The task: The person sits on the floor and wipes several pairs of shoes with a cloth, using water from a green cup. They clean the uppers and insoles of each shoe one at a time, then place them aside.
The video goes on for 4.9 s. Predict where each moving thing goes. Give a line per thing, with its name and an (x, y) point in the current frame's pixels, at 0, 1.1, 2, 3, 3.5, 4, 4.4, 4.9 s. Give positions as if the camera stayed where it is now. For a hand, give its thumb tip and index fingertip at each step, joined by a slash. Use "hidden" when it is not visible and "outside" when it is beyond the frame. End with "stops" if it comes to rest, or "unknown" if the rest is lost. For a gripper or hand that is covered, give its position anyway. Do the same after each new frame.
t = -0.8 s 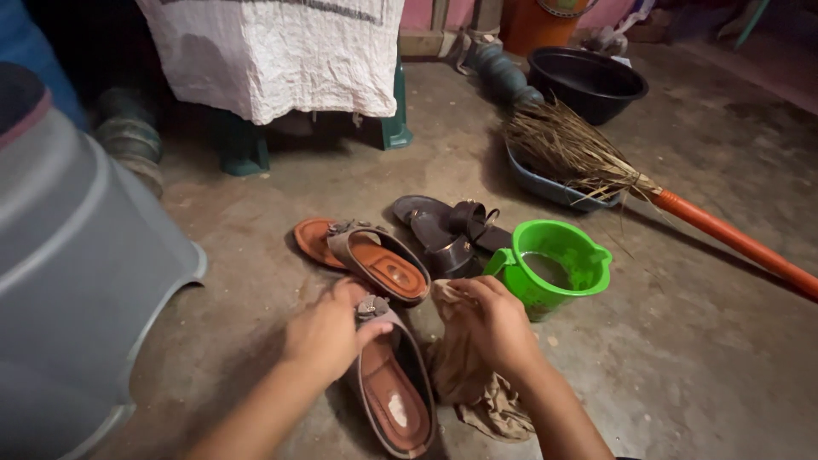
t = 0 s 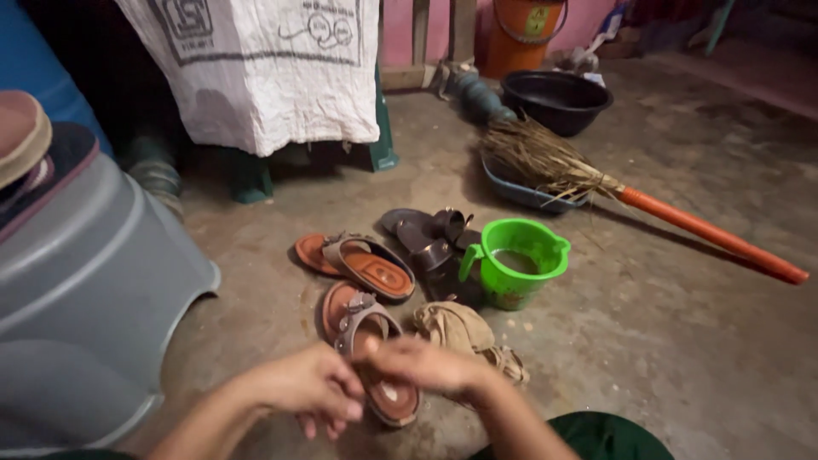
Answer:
left hand: (352, 413)/(352, 412) (558, 99)/(541, 101) (575, 167)/(571, 161) (526, 206)/(523, 199) (515, 209)/(512, 203) (512, 208)/(509, 201) (465, 230)/(463, 221) (379, 333)/(381, 310)
right hand: (367, 348)/(351, 364) (595, 32)/(584, 39) (664, 185)/(657, 164) (586, 202)/(586, 198) (557, 221)/(552, 208) (638, 224)/(658, 193) (664, 242)/(661, 222) (451, 285)/(439, 264)

